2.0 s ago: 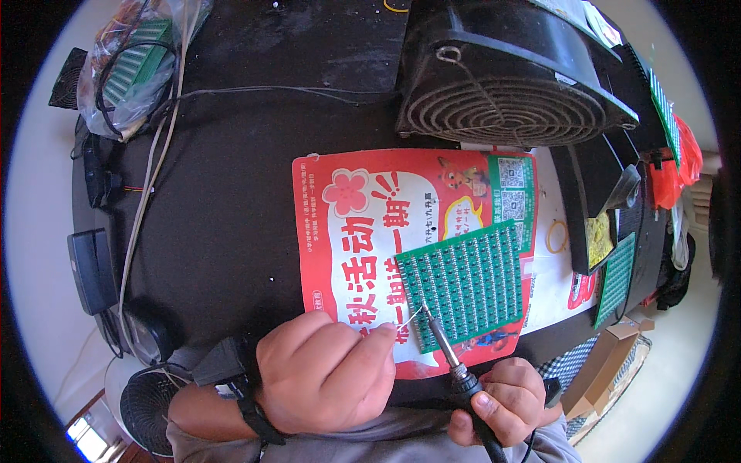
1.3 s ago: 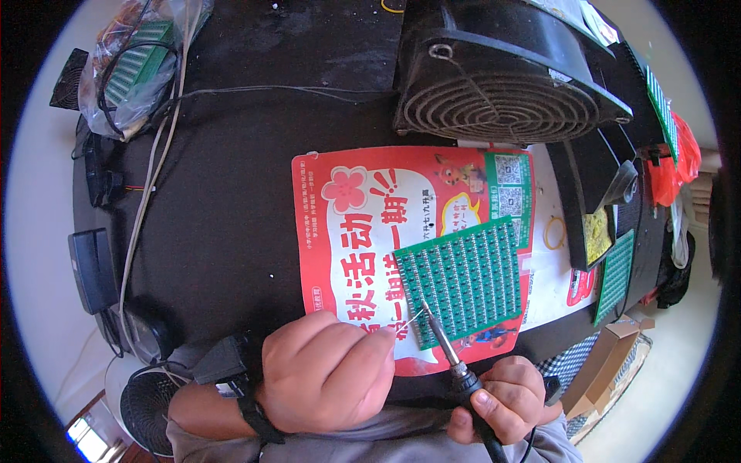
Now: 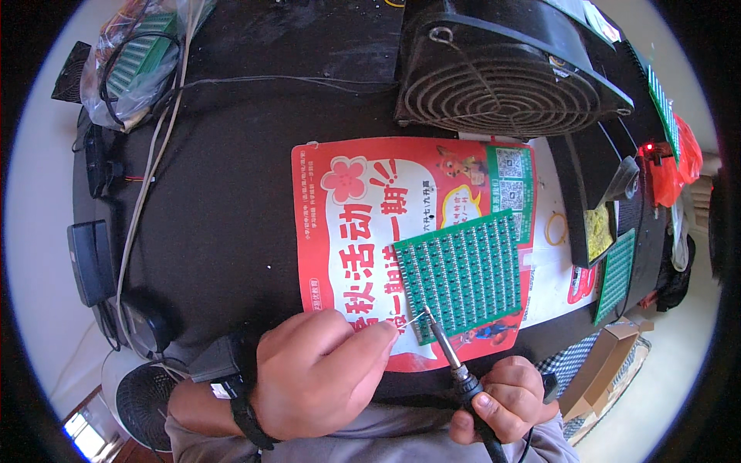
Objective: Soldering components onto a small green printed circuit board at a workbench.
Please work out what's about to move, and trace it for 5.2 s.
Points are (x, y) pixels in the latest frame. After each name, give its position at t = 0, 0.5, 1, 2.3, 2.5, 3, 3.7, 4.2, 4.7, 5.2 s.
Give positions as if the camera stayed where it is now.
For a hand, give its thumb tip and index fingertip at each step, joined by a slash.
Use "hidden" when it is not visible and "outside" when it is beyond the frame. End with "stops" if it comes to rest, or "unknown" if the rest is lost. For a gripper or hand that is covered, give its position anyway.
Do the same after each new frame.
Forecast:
thin silver solder wire: (412, 321) (413, 322) (414, 320) (397, 336) (403, 329) (407, 334) (409, 338) (411, 335) (418, 336) (411, 339)
left hand: (377, 346)/(386, 335) (381, 341)/(386, 339) (379, 342)/(387, 336) (373, 343)/(376, 342) (371, 344)/(378, 339) (379, 348)/(385, 347) stops

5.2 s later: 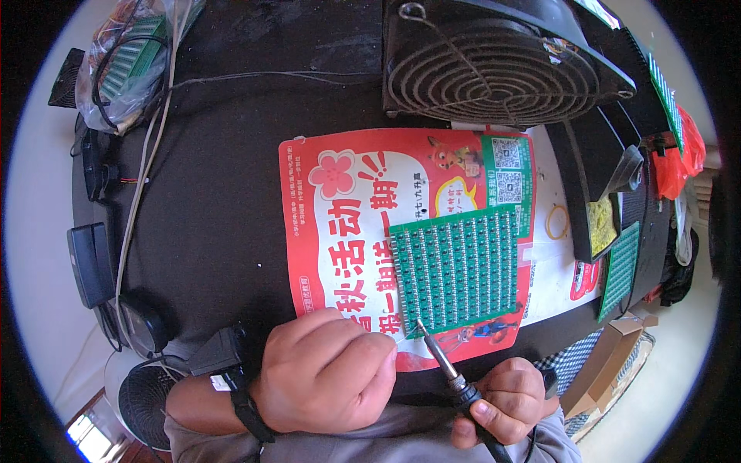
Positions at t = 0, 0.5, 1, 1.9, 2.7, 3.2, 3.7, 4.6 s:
black-handled soldering iron: (463, 392) (466, 396) (467, 398) (478, 402) (499, 392) (514, 389) (632, 311) (641, 280)
thin silver solder wire: (406, 337) (411, 338) (411, 340) (416, 346) (371, 302) (275, 297) (330, 299) (420, 295)
left hand: (377, 345)/(381, 347) (380, 347)/(384, 349) (383, 352)/(391, 349) (384, 354)/(391, 352) (343, 317)/(333, 305) (242, 304)/(233, 291) (85, 373)/(87, 356) (368, 308)/(365, 300)
right hand: (455, 417)/(476, 409) (458, 420)/(480, 413) (458, 419)/(479, 412) (473, 424)/(493, 413) (507, 414)/(519, 391) (529, 409)/(535, 386) (640, 338)/(649, 313) (617, 333)/(649, 302)

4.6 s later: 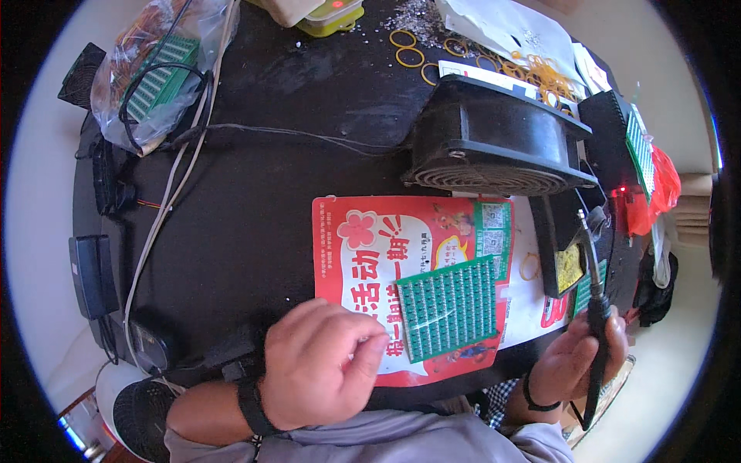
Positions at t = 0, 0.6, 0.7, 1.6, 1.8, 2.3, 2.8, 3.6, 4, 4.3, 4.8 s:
black-handled soldering iron: (599, 308) (504, 354) (504, 355) (534, 344) (529, 342) (516, 339) (510, 343) stops
thin silver solder wire: (419, 324) (414, 307) (416, 308) (419, 321) (419, 318) (422, 316) stops
green printed circuit board: (448, 309) (456, 322) stops
left hand: (377, 334)/(376, 328) (361, 323)/(363, 316) (360, 321)/(361, 312) (373, 342)/(374, 330) (376, 338)/(374, 338) (381, 339)/(381, 336) (386, 339)/(383, 337) (385, 337)/(387, 332) (386, 337)/(387, 333) stops
right hand: (578, 350)/(607, 324) (455, 370)/(479, 371) (450, 373)/(480, 374) (515, 370)/(554, 338) (526, 371)/(549, 332) (506, 356)/(534, 328) (500, 362)/(530, 336) (499, 363)/(527, 341) stops

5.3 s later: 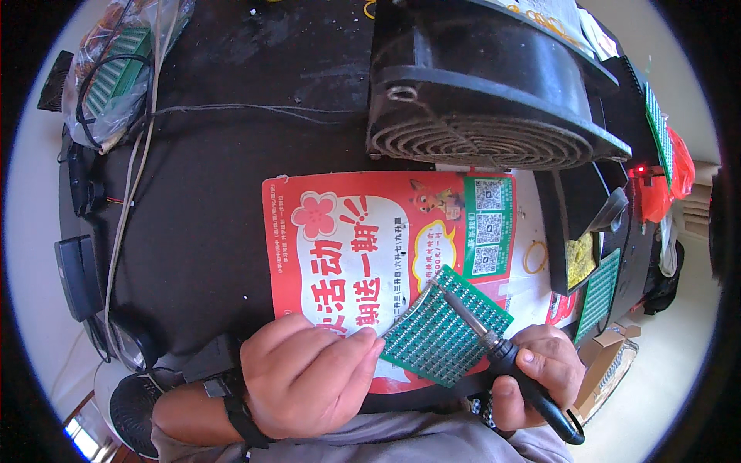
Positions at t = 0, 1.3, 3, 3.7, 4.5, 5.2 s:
black-handled soldering iron: (505, 357) (497, 366) (494, 369) (488, 376) stops
thin silver solder wire: (412, 315) (405, 317) (393, 332) (392, 339) (396, 350) (400, 345)
left hand: (369, 344)/(369, 339) (367, 344)/(367, 339) (352, 357)/(354, 352) (360, 366)/(366, 363) (372, 378)/(361, 377) (375, 371)/(375, 368)
right hand: (490, 377)/(527, 356) (484, 383)/(519, 367) (484, 386)/(519, 373) (476, 398)/(504, 380) (472, 397)/(502, 380) (477, 408)/(511, 375)

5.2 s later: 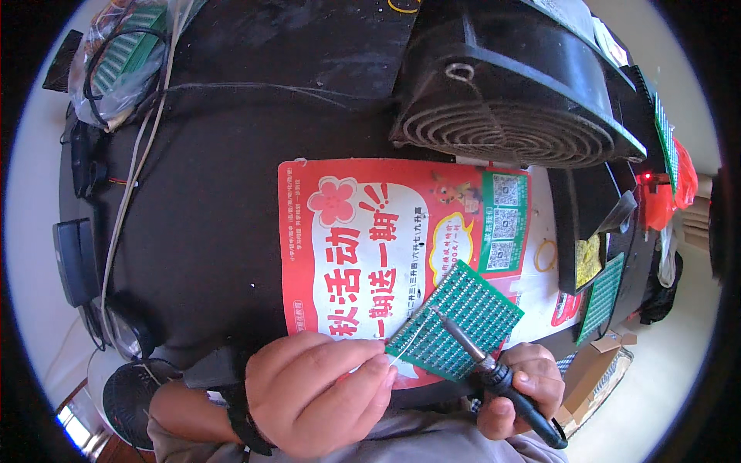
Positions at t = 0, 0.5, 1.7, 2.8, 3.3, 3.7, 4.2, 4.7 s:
black-handled soldering iron: (497, 375) (488, 376) (480, 384) (479, 386) (478, 388) (477, 390) (476, 394) (478, 386)
thin silver solder wire: (412, 340) (407, 338) (401, 339) (400, 341) (399, 341) (398, 345) (398, 349) (392, 384)
left hand: (384, 367)/(386, 364) (375, 364)/(377, 363) (380, 364)/(386, 366) (373, 358)/(374, 362) (373, 359)/(374, 362) (376, 364)/(376, 365) (374, 370)/(370, 371) (375, 367)/(376, 363)
right hand: (486, 406)/(520, 372) (475, 396)/(512, 373) (470, 407)/(502, 382) (462, 410)/(496, 391) (463, 411)/(497, 392) (462, 413)/(493, 395) (458, 412)/(491, 398) (470, 408)/(500, 392)

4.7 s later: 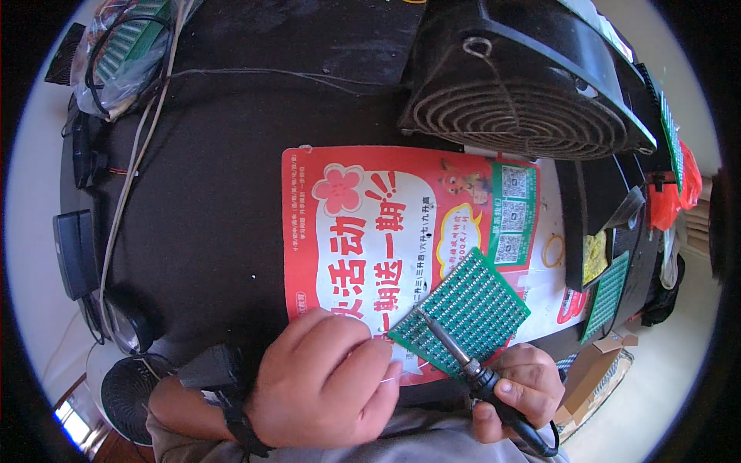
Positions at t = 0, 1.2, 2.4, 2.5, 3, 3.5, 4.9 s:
black-handled soldering iron: (483, 381) (477, 385) (473, 390) (474, 388) (476, 387) (471, 390) (463, 398)
thin silver solder wire: (396, 377) (395, 334) (392, 332) (393, 331) (396, 326) (389, 333) hidden
left hand: (380, 361)/(381, 356) (368, 350)/(372, 346) (363, 350)/(369, 344) (361, 349)/(367, 344) (371, 346)/(375, 344) (358, 349)/(365, 347) (349, 352)/(355, 352)
right hand: (474, 404)/(505, 388) (462, 406)/(495, 388) (457, 405)/(489, 394) (457, 405)/(489, 395) (460, 404)/(492, 392) (451, 409)/(485, 396) (443, 417)/(477, 401)

